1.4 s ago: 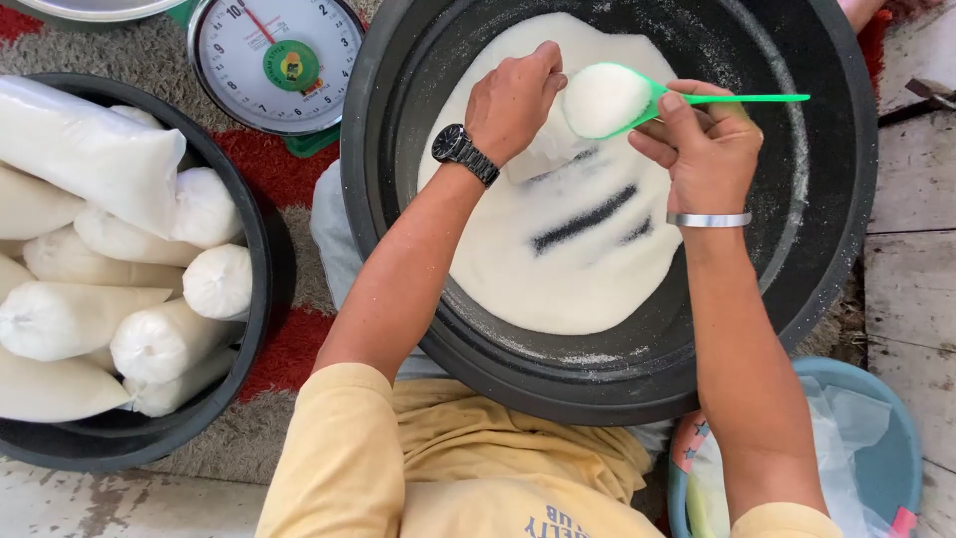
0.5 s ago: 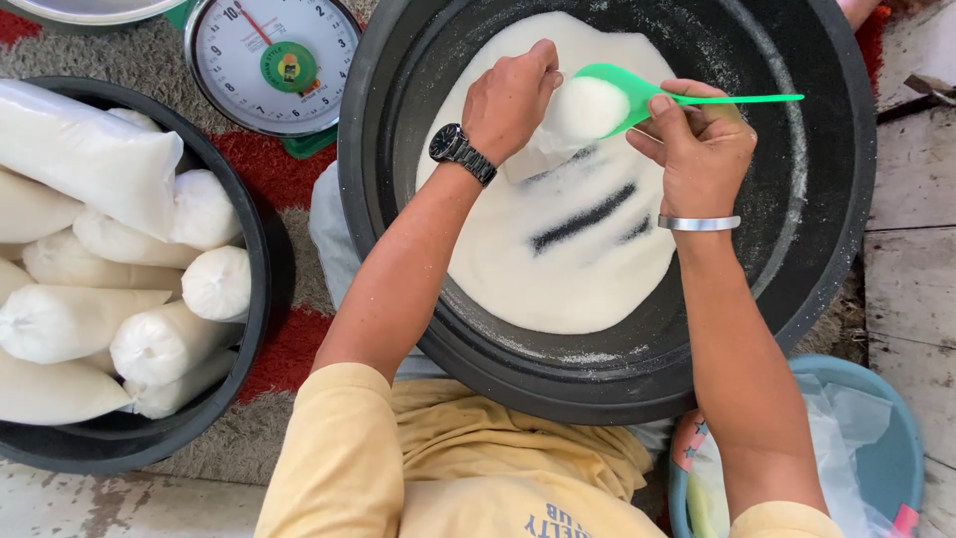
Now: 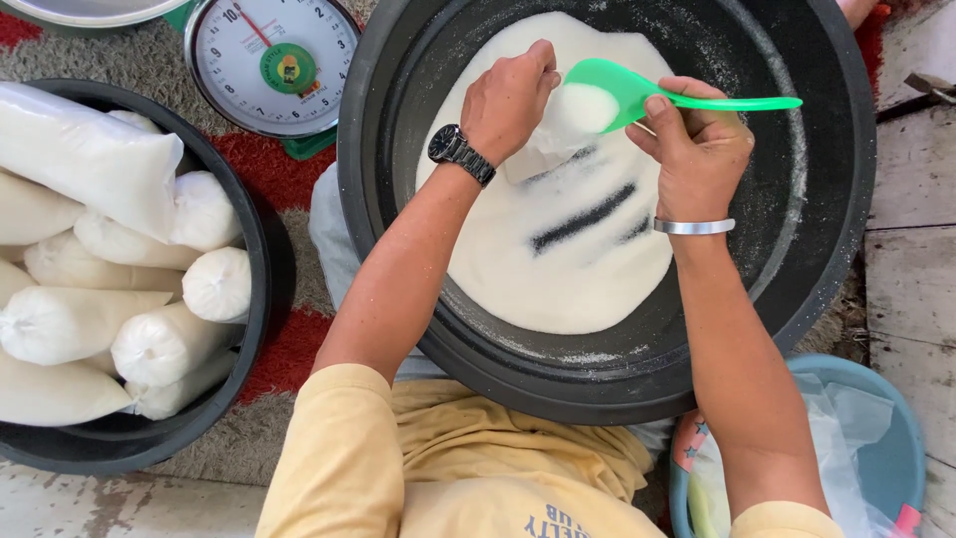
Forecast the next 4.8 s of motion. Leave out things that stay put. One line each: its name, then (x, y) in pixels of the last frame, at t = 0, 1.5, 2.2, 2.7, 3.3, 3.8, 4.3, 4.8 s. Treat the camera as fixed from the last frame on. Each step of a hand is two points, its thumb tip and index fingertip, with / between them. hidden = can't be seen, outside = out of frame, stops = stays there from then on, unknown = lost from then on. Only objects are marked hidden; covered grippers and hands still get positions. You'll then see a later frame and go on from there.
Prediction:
clear plastic bag of sugar: (550, 143) (560, 128) (579, 116) (591, 109) (614, 153) stops
left hand: (549, 75)/(541, 75) (542, 66)/(532, 59) (667, 101)/(664, 106) (677, 123)/(689, 120) (586, 132)/(617, 81) (587, 133)/(601, 121) (610, 134)/(600, 141) (595, 130)/(594, 135)
right hand: (651, 101)/(663, 83) (603, 152)/(596, 143) (648, 124)/(653, 129) (648, 131)/(652, 130) (649, 135)/(644, 127) (655, 156)/(653, 150) (659, 147)/(669, 138) (657, 144)/(667, 132)

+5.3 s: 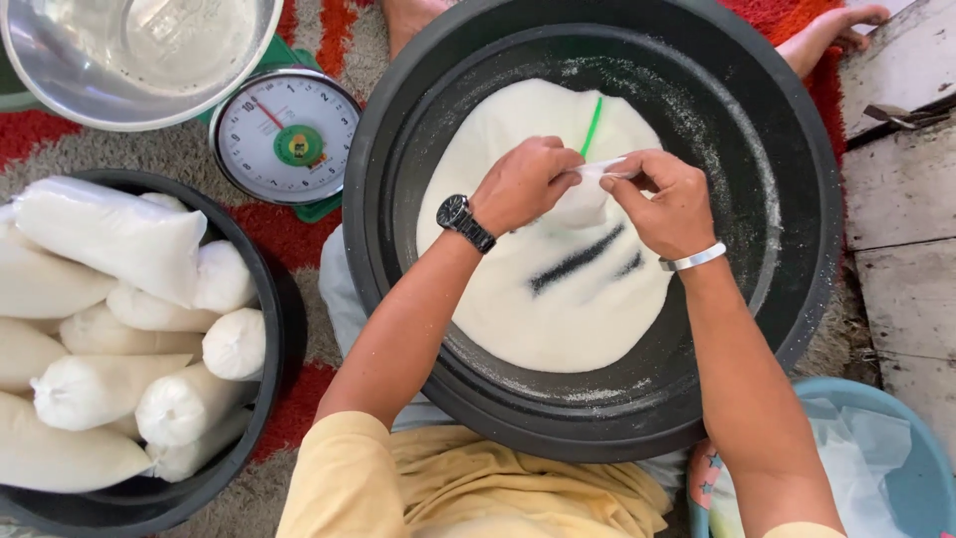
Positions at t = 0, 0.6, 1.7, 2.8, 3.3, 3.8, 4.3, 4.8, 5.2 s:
clear plastic bag of sugar: (584, 199) (588, 189) (589, 232) (612, 216) (636, 189) (570, 107) outside (223, 5) outside
left hand: (574, 179)/(570, 177) (574, 164)/(581, 160) (612, 199)/(625, 190) (618, 164)/(630, 162) (578, 149)/(536, 120) (483, 125)/(498, 135) outside outside/(109, 27) (163, 27)/outside
right hand: (607, 180)/(616, 175) (633, 166)/(655, 165) (598, 193)/(588, 196) (653, 151)/(629, 174) (725, 128)/(713, 121) (653, 40)/(623, 43) outside outside (329, 5)/outside

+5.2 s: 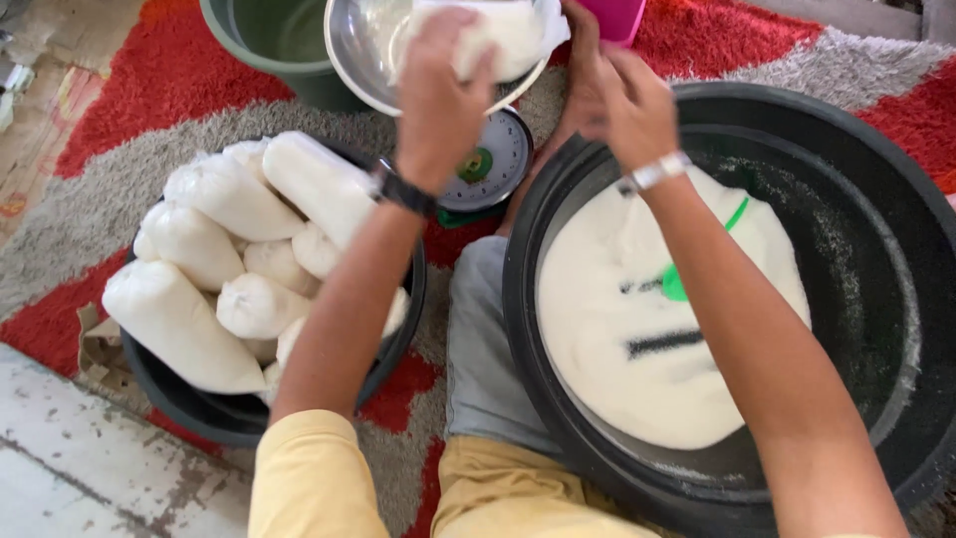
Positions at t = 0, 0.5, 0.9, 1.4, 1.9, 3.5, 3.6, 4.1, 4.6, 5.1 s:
clear plastic bag of sugar: (500, 39) (443, 51) (443, 51) (443, 51) (452, 49) (786, 200) (780, 231) (679, 289) (693, 289) (705, 285)
left hand: (492, 53)/(479, 17) (664, 272)/(656, 261) (627, 261)/(616, 268) (639, 262)/(637, 267) (651, 262)/(648, 260) (633, 227)/(629, 216) (651, 224)/(652, 202) (679, 254)/(692, 251) (687, 255)/(694, 259) (672, 257)/(680, 258)
right hand: (600, 67)/(595, 48) (660, 320)/(663, 327) (661, 313)/(664, 314) (686, 216)/(685, 212) (518, 31)/(550, 45) (846, 156)/(841, 170) (822, 197)/(821, 199) (716, 285)/(714, 284) (729, 290)/(727, 287) (756, 297)/(752, 287)

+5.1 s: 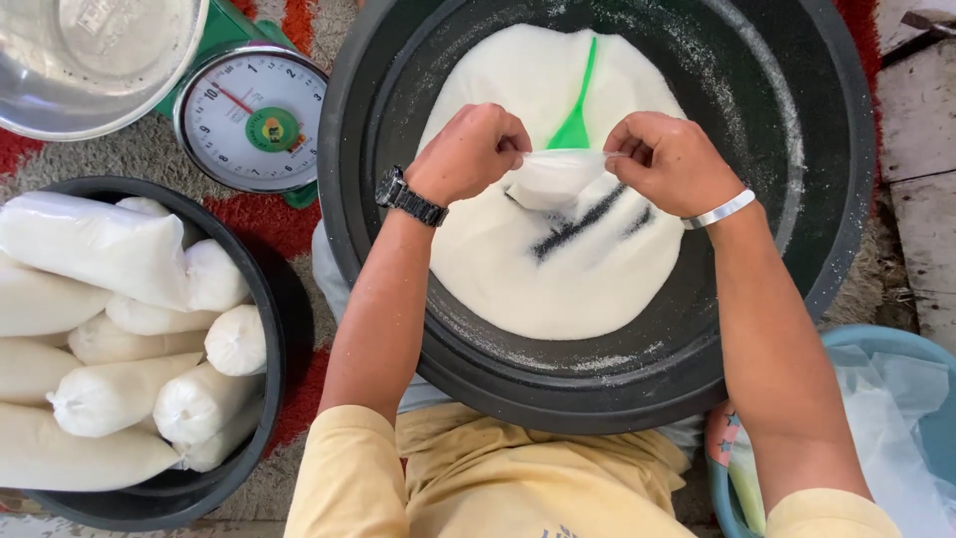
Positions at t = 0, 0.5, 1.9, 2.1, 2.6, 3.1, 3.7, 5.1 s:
clear plastic bag of sugar: (556, 178) (546, 179) (551, 181) (547, 182) (544, 181) (535, 188) (527, 189) (523, 197)
left hand: (512, 158)/(520, 155) (510, 158)/(515, 156) (529, 155)/(529, 154) (527, 152)/(525, 154) (528, 154)/(526, 148) (521, 158)/(522, 150) (505, 157)/(512, 167) (504, 188)/(500, 182)
right hand: (619, 166)/(612, 155) (576, 159)/(575, 154) (564, 150)/(559, 162) (561, 146)/(556, 155) (555, 147)/(552, 156) (548, 157)/(547, 165) (539, 165)/(536, 167) (528, 177)/(531, 184)

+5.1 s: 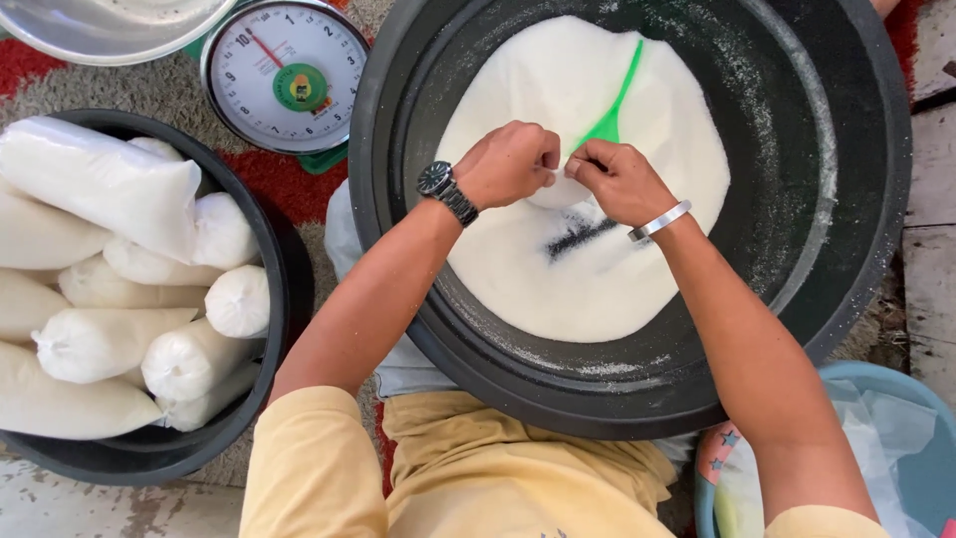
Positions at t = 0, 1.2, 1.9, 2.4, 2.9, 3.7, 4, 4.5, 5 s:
clear plastic bag of sugar: (562, 190) (555, 191) (564, 189) (571, 188) (560, 205) (558, 217) (545, 220) (543, 220) (548, 209)
left hand: (546, 178)/(544, 171) (547, 170)/(542, 179) (565, 181)/(564, 165) (557, 171)/(553, 154) (558, 192)/(549, 182) (541, 213)/(540, 202) (544, 193)/(537, 210) (542, 182)/(539, 199) (548, 182)/(548, 177)
right hand: (573, 169)/(573, 177) (567, 181)/(563, 172) (597, 187)/(606, 191) (591, 156)/(595, 186) (576, 177)/(570, 177) (564, 179)/(556, 178) (558, 184)/(548, 183) (556, 196)/(549, 192) (572, 178)/(571, 181)

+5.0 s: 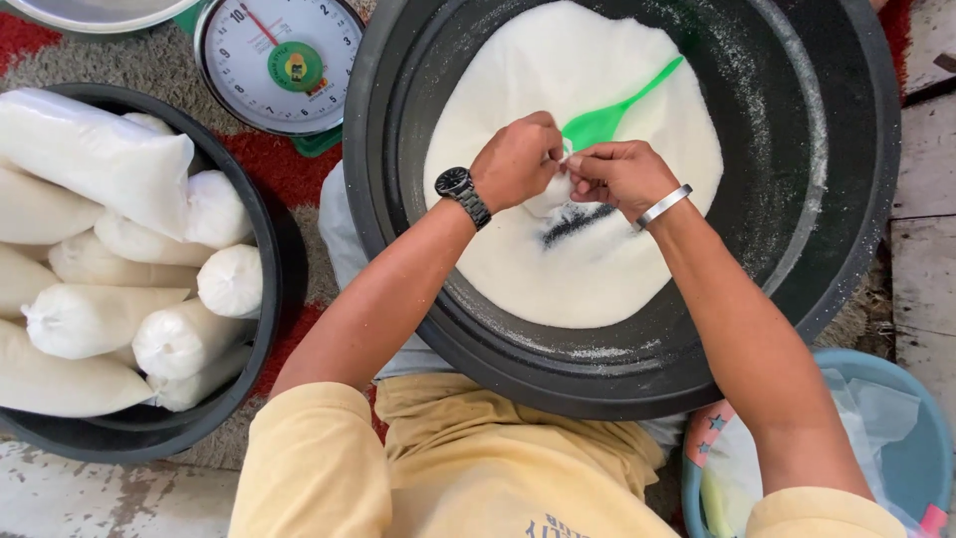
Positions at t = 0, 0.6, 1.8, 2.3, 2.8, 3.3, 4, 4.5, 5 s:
left hand: (551, 166)/(551, 160) (548, 162)/(548, 165) (532, 164)/(540, 172) (549, 182)/(550, 188) (557, 179)/(556, 185) (557, 158)/(566, 177) (570, 155)/(567, 158) (560, 154)/(560, 155) (561, 161)/(559, 154)

